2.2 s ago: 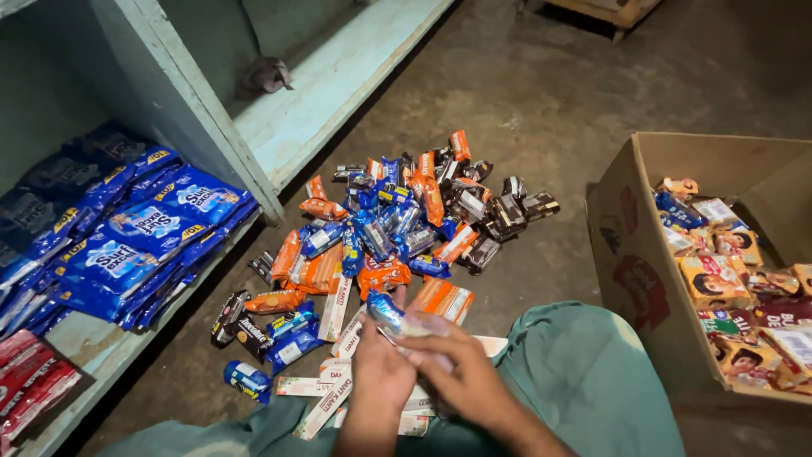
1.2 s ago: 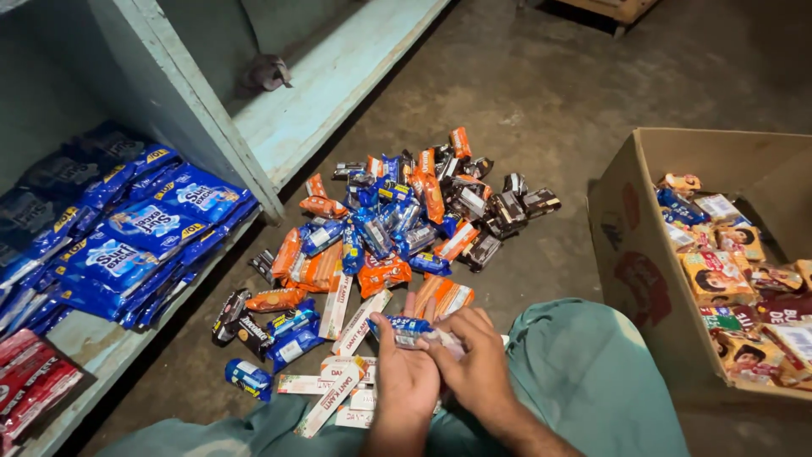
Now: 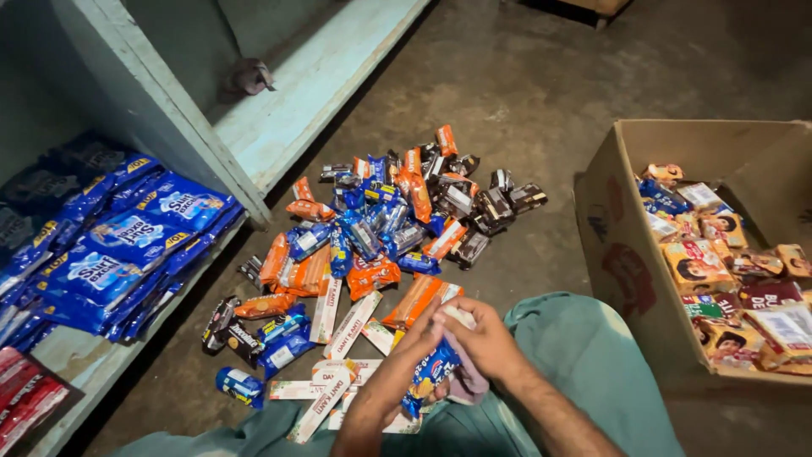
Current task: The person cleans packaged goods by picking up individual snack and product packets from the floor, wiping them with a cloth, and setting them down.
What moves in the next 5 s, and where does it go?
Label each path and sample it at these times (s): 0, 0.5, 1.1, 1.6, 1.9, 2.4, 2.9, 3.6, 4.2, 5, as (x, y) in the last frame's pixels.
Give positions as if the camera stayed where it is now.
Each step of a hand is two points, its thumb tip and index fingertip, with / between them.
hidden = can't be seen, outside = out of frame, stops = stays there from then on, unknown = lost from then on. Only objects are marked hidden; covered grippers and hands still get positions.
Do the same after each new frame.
pink and white cloth: (467, 358) (467, 380) (519, 310) (509, 305) (513, 305) (421, 319) (462, 335) (462, 369) (439, 343) (443, 351)
blue biscuit packet: (431, 372) (431, 332) (740, 218) (737, 230) stops
blue biscuit packet: (282, 325) (282, 325) (293, 324) (300, 324) (303, 302) (361, 313) (432, 326) (447, 329) (409, 315) (406, 316)
left hand: (437, 328)/(440, 303) (391, 304)/(413, 308) (284, 329)/(273, 312) (307, 333)/(281, 318) (318, 309)/(294, 309) (410, 321)/(433, 302) (444, 321)/(449, 310) (439, 324)/(456, 324) (401, 309)/(416, 300) (398, 309)/(408, 298)
right hand: (440, 319)/(436, 321) (450, 320)/(441, 309) (559, 244)/(522, 244) (582, 247)/(503, 261) (566, 247)/(504, 253) (415, 320)/(416, 291) (476, 277)/(449, 287) (462, 289)/(450, 296) (444, 314)/(428, 280) (445, 322)/(427, 292)

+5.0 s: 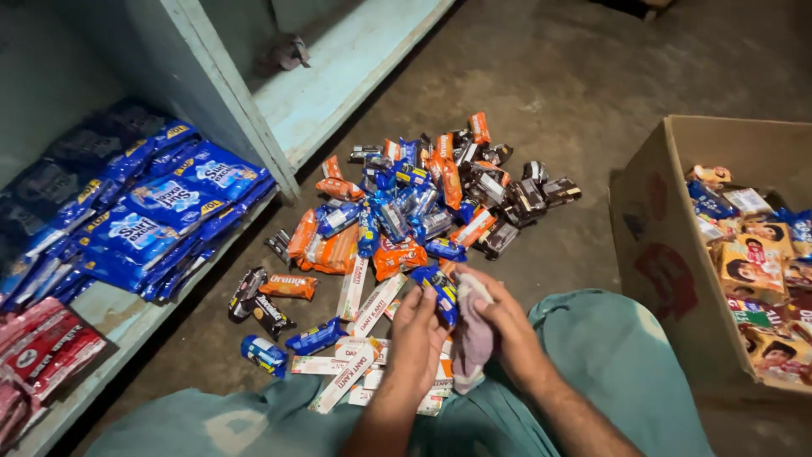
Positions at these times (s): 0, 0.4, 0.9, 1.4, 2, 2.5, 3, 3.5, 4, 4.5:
pink and white cloth: (472, 333) (477, 331) (484, 341) (482, 311) (467, 353) (614, 273) (583, 282) (438, 290) (481, 317) (444, 321)
blue biscuit packet: (439, 294) (436, 296) (461, 335) (452, 316) (435, 288) (793, 225) (811, 249) stops
blue biscuit packet: (316, 336) (316, 336) (316, 336) (316, 336) (316, 336) (322, 318) (327, 303) (390, 313) (468, 326) (424, 293)
left hand: (426, 288)/(436, 278) (422, 291)/(437, 283) (460, 308)/(472, 304) (431, 290)/(451, 284) (418, 284)/(422, 279) (327, 307)/(317, 291) (335, 300)/(315, 303) (410, 291)/(445, 281) (467, 298)/(487, 302) (432, 293)/(448, 282)
right hand: (476, 304)/(459, 272) (461, 318)/(454, 291) (476, 298)/(464, 291) (503, 276)/(480, 268) (447, 318)/(437, 309) (679, 237)/(637, 217) (629, 238)/(581, 233) (439, 296)/(447, 256) (483, 261)/(474, 268) (441, 300)/(441, 268)

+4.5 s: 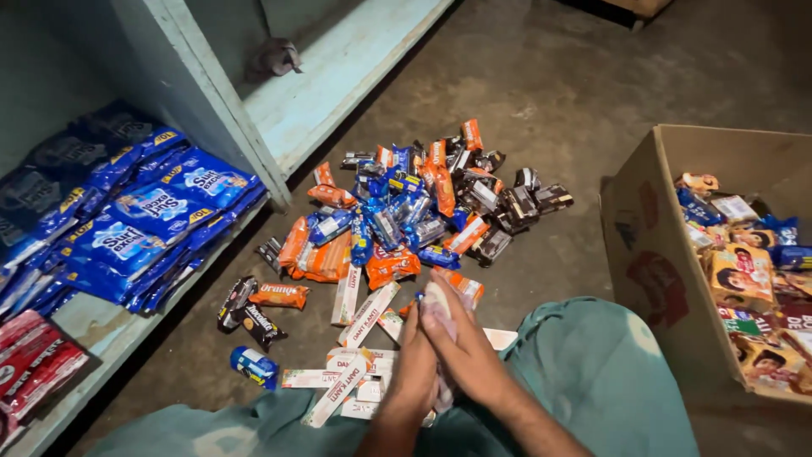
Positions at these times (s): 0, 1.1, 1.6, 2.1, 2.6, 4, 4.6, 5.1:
pink and white cloth: (440, 333) (449, 337) (462, 348) (421, 334) (453, 326) (526, 313) (499, 321) (499, 308)
blue biscuit packet: (420, 305) (414, 302) (414, 316) (397, 302) (432, 349) (580, 230) (787, 213) (787, 213)
blue biscuit packet: (362, 240) (362, 240) (362, 240) (362, 240) (362, 240) (362, 240) (371, 246) (420, 281)
left hand: (427, 303)/(444, 292) (397, 300)/(410, 288) (393, 299)/(414, 285) (383, 302)/(414, 301) (424, 301)/(439, 303) (422, 300)/(422, 293) (386, 257)/(354, 238) (405, 291)/(407, 267)
right hand: (437, 311)/(436, 278) (426, 331)/(429, 291) (449, 327)/(434, 303) (420, 338)/(416, 308) (445, 322)/(441, 305) (574, 259)/(556, 248) (567, 264)/(508, 262) (559, 264)/(515, 247)

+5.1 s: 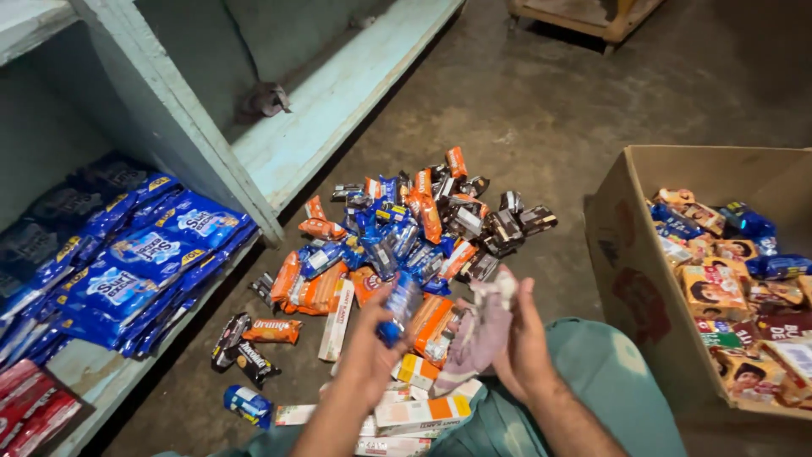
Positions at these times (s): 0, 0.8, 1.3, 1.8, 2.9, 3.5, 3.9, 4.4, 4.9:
pink and white cloth: (480, 330) (473, 341) (454, 327) (446, 341) (391, 356) (427, 366) (461, 365) (463, 375) (483, 349)
blue biscuit packet: (398, 308) (439, 335) (413, 329) (411, 353) (373, 331) (386, 348) (409, 346) (429, 354) (446, 320)
left hand: (387, 319)/(390, 294) (422, 348)/(430, 318) (407, 336)/(408, 333) (390, 336)/(413, 323) (351, 326)/(396, 327) (359, 330)/(394, 321) (399, 327)/(414, 319) (452, 364)/(438, 332) (431, 344)/(397, 300)
right hand: (533, 284)/(492, 269) (504, 284)/(461, 287) (423, 339)/(436, 322) (476, 315)/(440, 303) (392, 375)/(398, 332) (407, 376)/(400, 332) (452, 332)/(441, 314) (452, 329)/(444, 325) (473, 309)/(469, 301)

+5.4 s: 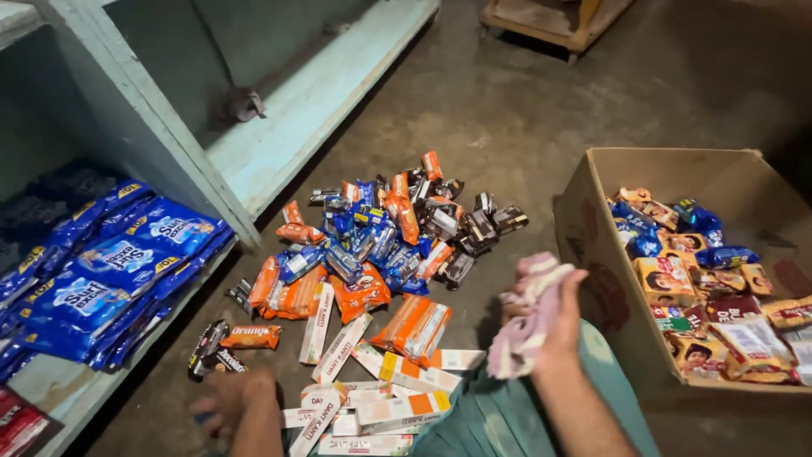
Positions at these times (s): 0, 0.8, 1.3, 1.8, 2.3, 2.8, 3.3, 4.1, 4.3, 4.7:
pink and white cloth: (530, 315) (386, 327) (429, 363) (417, 369) (425, 364) (390, 380) (423, 350) (417, 369) (432, 372) (443, 374)
blue biscuit packet: (209, 416) (305, 388) (398, 361) (397, 335) (389, 354) (362, 337) (383, 354) (394, 363) (404, 362) (396, 361)
left hand: (258, 371)/(220, 381) (376, 340)/(391, 318) (405, 351)/(416, 334) (396, 351)/(403, 340) (378, 337)/(403, 330) (361, 350)/(388, 343) (371, 340)/(393, 339) (410, 372)/(394, 337) (418, 374)/(407, 342) (422, 372)/(409, 334)
right hand: (589, 271)/(528, 267) (384, 338)/(385, 308) (429, 297)/(417, 314) (408, 330)/(404, 323) (437, 315)/(414, 318) (393, 385)/(378, 337) (432, 327)/(421, 320) (412, 343)/(404, 323) (423, 324)/(411, 332) (416, 341)/(424, 319)

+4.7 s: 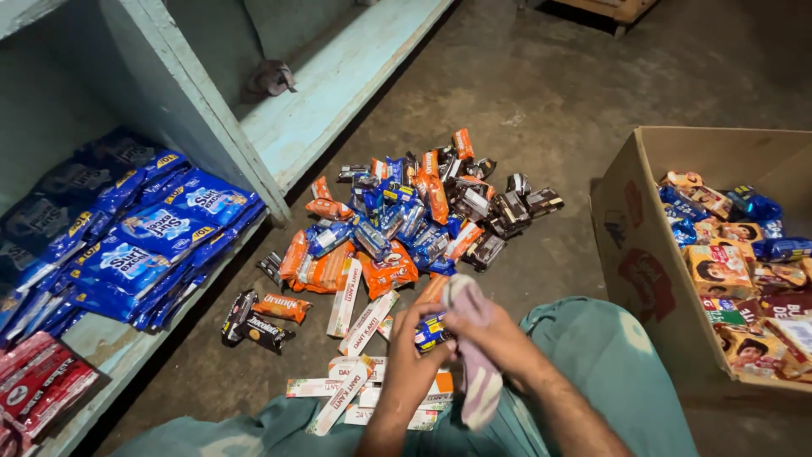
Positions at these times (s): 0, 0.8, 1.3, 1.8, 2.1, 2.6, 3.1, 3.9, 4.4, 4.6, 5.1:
pink and white cloth: (475, 349) (509, 300) (427, 246) (426, 322) (468, 308) (404, 306) (446, 314) (472, 343) (407, 339) (443, 353) (434, 349)
blue biscuit packet: (431, 333) (796, 257) hidden hidden hidden hidden hidden hidden hidden hidden hidden
blue biscuit packet: (430, 244) (430, 244) (416, 273) (399, 308) (421, 312) (421, 315) (421, 318) (451, 328) (370, 312) (379, 316) (399, 310)
left hand: (453, 346)/(441, 307) (417, 318)/(406, 303) (410, 321)/(405, 306) (383, 299)/(410, 290) (409, 305)/(416, 278) (363, 308)/(409, 289) (421, 308)/(425, 292) (443, 314)/(460, 308) (351, 318)/(386, 305) (351, 299)/(378, 295) (388, 309)/(417, 288)
right hand: (448, 315)/(456, 293) (499, 268)/(505, 262) (426, 275)/(426, 229) (426, 341)/(418, 288) (486, 260)/(490, 239) (405, 332)/(418, 289) (453, 262)/(432, 274) (486, 285)/(460, 284) (397, 358)/(390, 331) (438, 317)/(423, 304) (423, 329)/(426, 312)

